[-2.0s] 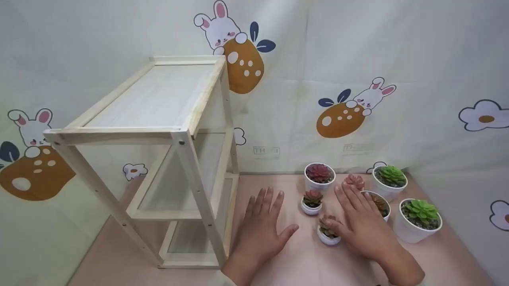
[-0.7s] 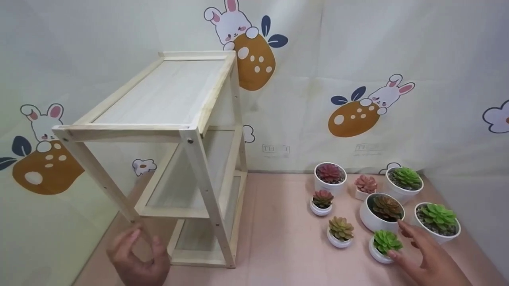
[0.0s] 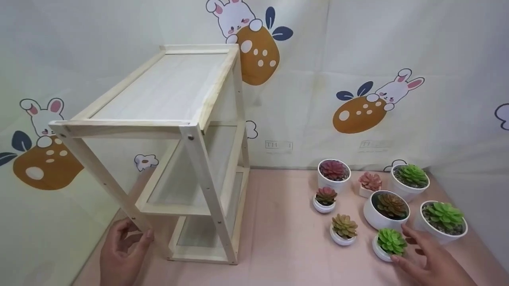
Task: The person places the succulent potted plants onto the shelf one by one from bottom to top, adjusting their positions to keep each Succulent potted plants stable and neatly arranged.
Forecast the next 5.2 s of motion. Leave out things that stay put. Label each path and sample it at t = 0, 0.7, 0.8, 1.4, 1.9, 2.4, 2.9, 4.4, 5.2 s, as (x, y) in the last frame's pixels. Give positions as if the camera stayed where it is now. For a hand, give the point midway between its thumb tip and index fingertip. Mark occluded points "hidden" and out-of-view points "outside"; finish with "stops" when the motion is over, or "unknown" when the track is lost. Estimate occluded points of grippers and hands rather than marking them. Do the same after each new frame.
small green succulent in white pot: (390, 245) (390, 245) (390, 245) (390, 245) (391, 245) (391, 245) (390, 244) (345, 218) (298, 216)
left hand: (143, 225) (150, 224) (149, 224) (149, 223) (150, 223) (152, 224) stops
right hand: (390, 242) (385, 246) (385, 246) (386, 244) (384, 247) (383, 248) (381, 247) (338, 221) (291, 223)

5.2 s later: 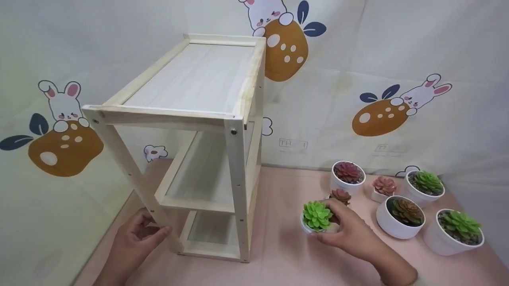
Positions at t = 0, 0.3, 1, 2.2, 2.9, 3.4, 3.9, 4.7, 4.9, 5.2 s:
small green succulent in white pot: (316, 218) (300, 219) (269, 224) (255, 227) (250, 227) (244, 228) (237, 230) (230, 232) stops
right hand: (308, 224) (292, 225) (264, 229) (250, 233) stops

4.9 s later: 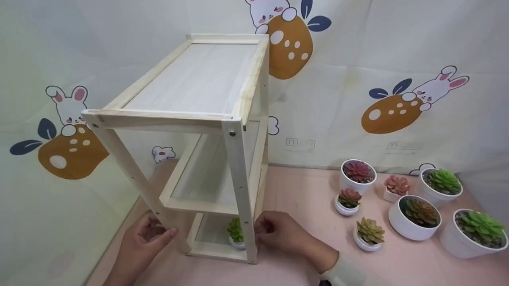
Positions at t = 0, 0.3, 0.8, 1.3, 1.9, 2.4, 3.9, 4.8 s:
right hand: (253, 237) (255, 236) (272, 234) (324, 228) (372, 221) (369, 225) (363, 238) (361, 235)

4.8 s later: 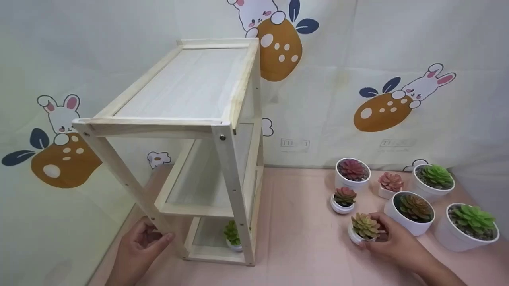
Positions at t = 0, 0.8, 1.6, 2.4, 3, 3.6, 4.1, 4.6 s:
small yellow-brown succulent in white pot: (363, 229) (338, 215) (303, 204) (275, 203) (262, 207) (259, 206) (259, 208) (257, 210)
right hand: (357, 233) (331, 218) (297, 208) (272, 207) (260, 210) (257, 211) (254, 214) (252, 215)

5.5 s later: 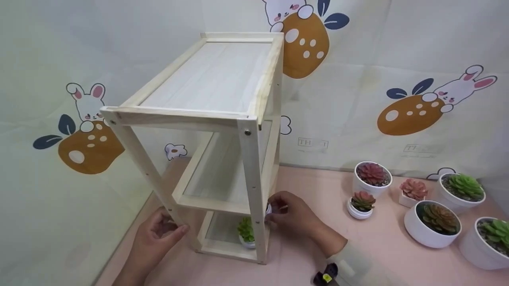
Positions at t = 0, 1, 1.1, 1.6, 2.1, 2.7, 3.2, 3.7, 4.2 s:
right hand: (265, 212) (268, 213) (269, 212) (278, 212) (319, 212) (388, 216) (423, 218) (438, 218) (437, 219)

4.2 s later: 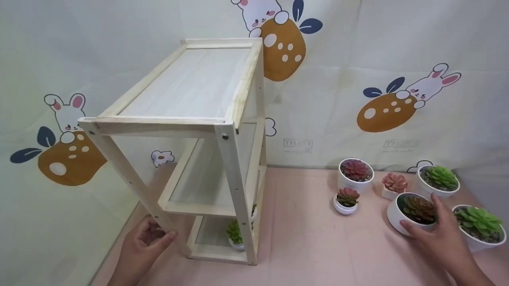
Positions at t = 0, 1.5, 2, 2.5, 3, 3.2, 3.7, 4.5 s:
brown succulent in wide white pot: (413, 214) (409, 213) (406, 212) (404, 211) (400, 211) (398, 211) (388, 209) (362, 194)
right hand: (416, 209) (411, 219) (407, 220) (406, 218) (402, 218) (401, 218) (390, 214) (364, 197)

